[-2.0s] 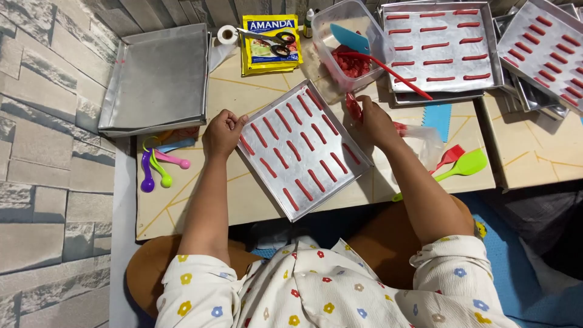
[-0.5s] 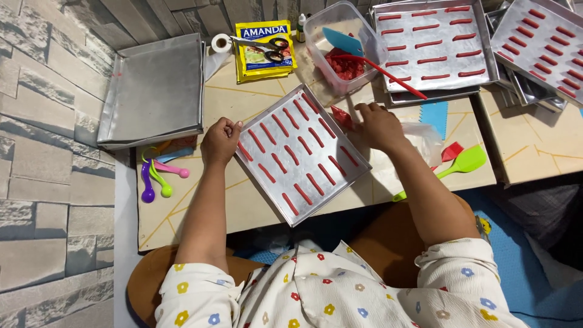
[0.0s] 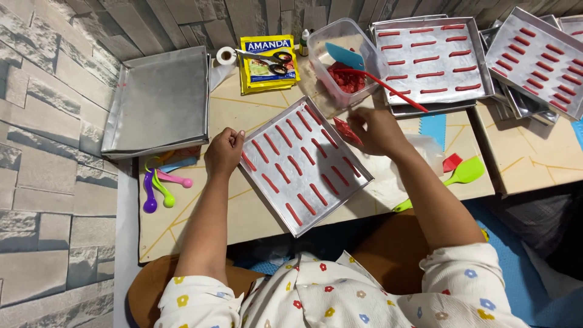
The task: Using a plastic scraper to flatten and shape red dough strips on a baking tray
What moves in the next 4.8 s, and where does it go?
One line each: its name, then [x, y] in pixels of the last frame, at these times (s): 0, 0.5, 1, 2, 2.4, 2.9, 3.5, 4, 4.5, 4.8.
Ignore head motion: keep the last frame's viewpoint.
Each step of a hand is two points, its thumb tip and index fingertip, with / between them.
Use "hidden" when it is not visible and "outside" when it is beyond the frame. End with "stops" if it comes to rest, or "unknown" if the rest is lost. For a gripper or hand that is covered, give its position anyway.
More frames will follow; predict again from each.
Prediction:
metal baking tray with red dough strips: [304, 166] [305, 165] [304, 166] [301, 162] [300, 162] [298, 161] [290, 155] stops
blue rounded plastic scraper: [344, 56] [339, 54] [353, 47] [327, 121] [323, 135] [318, 133] [312, 156] [311, 152] [301, 153] [290, 156]
left hand: [242, 133]/[238, 142] [250, 137]/[240, 143] [249, 136]/[239, 143] [241, 136]/[233, 133] [232, 140]/[228, 137] [233, 143]/[227, 134] [230, 124]/[229, 125] [230, 125]/[227, 122] [230, 126]/[232, 117] [231, 127]/[232, 118]
right hand: [349, 127]/[350, 122] [352, 68]/[355, 57] [372, 50]/[371, 41] [342, 126]/[339, 116] [340, 133]/[339, 125] [342, 135]/[336, 126] [331, 151]/[322, 147] [333, 145]/[322, 137] [321, 150]/[315, 144] [310, 154]/[304, 149]

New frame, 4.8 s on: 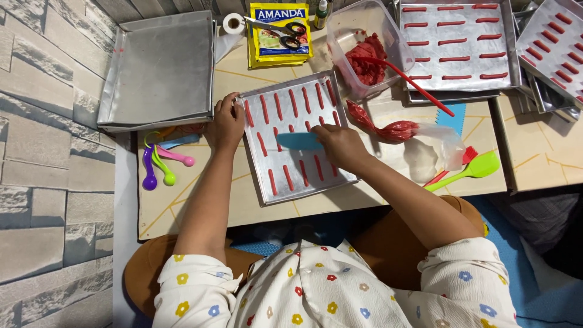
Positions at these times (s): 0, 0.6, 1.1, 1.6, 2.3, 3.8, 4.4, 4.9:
blue rounded plastic scraper: [299, 140] [300, 140] [315, 121] [301, 128] [302, 121] [317, 117] [317, 117] [338, 105]
left hand: [236, 105]/[238, 96] [237, 105]/[238, 96] [239, 106]/[238, 101] [239, 109]/[237, 109] stops
right hand: [320, 139]/[314, 134] [318, 147]/[312, 138] [327, 133]/[327, 121] [311, 146]/[308, 135] [309, 138]/[309, 126] [324, 132]/[325, 119] [323, 135]/[324, 121] [343, 119]/[345, 109]

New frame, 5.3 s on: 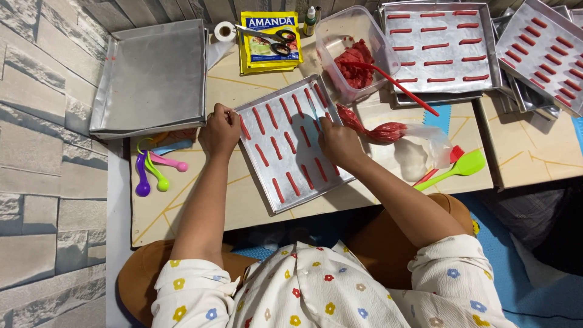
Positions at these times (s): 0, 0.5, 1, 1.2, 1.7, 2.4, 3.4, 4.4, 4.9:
blue rounded plastic scraper: [318, 117] [318, 115] [319, 104] [310, 119] [306, 119] [307, 120] [313, 131] [323, 117] [320, 118]
right hand: [321, 136]/[322, 122] [324, 133]/[324, 120] [332, 118]/[330, 106] [327, 114]/[324, 111] [326, 112]/[319, 109] [326, 114]/[321, 112] [334, 124]/[325, 119] [328, 136]/[332, 132] [325, 138]/[330, 133]

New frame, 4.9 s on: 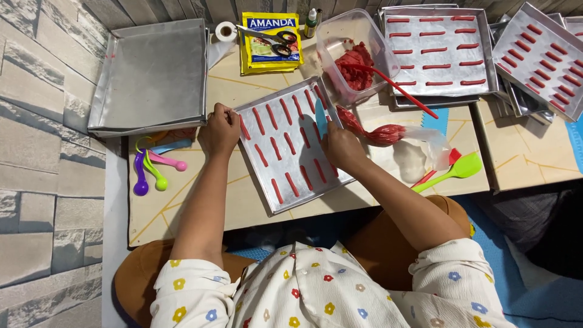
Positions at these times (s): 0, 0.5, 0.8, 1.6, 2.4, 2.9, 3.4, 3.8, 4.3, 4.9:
blue rounded plastic scraper: [321, 119] [324, 127] [325, 132] [320, 135] [320, 119] [317, 115] [317, 113] [310, 122] [293, 130] [291, 127]
right hand: [324, 139]/[329, 135] [332, 144]/[334, 134] [333, 147]/[333, 139] [329, 149]/[330, 136] [327, 134]/[330, 121] [324, 133]/[327, 119] [323, 129]/[327, 114] [317, 140]/[321, 124] [302, 149]/[303, 143] [302, 146]/[302, 140]

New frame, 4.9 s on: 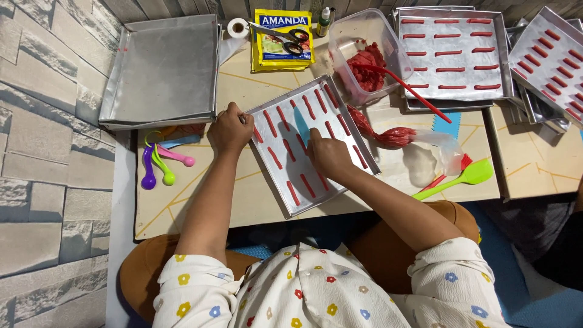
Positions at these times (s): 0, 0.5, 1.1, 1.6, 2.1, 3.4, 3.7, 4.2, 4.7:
blue rounded plastic scraper: [302, 127] [302, 124] [297, 134] [291, 135] [284, 140] [346, 93] [347, 91] [325, 102] [304, 117]
left hand: [246, 117]/[240, 117] [244, 116]/[240, 116] [244, 115]/[241, 116] [246, 114]/[243, 116] [246, 113]/[244, 115] [240, 137]/[242, 134] [260, 159]/[249, 145] [255, 153]/[250, 138] [261, 162]/[257, 149]
right hand: [312, 146]/[312, 140] [319, 122]/[318, 120] [315, 129]/[309, 126] [311, 132]/[303, 128] [307, 134]/[299, 132] [358, 103]/[356, 99] [350, 112]/[351, 96] [326, 130]/[328, 105] [311, 143]/[314, 117]

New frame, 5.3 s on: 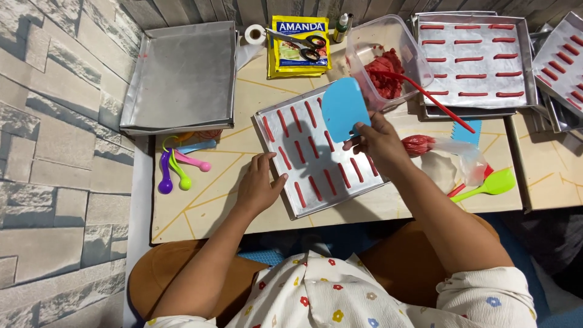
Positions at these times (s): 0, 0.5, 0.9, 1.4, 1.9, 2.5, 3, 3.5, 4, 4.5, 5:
blue rounded plastic scraper: [344, 109] [387, 82] [381, 89] [340, 114] [334, 124] [336, 126] [333, 121] [327, 128] [321, 131] [318, 129] [304, 135]
left hand: [284, 176]/[274, 156] [286, 184]/[276, 158] [273, 182]/[260, 148] [274, 184]/[259, 152] [277, 187]/[260, 152] [277, 188]/[261, 153] [280, 188]/[264, 153] [280, 189]/[263, 153] [281, 189]/[265, 154] [280, 189]/[265, 155] [283, 191]/[268, 158]
right hand: [358, 125]/[356, 117] [378, 116]/[389, 93] [383, 106]/[381, 89] [358, 115]/[352, 103] [355, 121]/[350, 117] [358, 122]/[348, 115] [356, 124]/[348, 114] [349, 125]/[341, 119] [343, 128]/[336, 128] [340, 126]/[336, 126] [325, 129]/[320, 133]

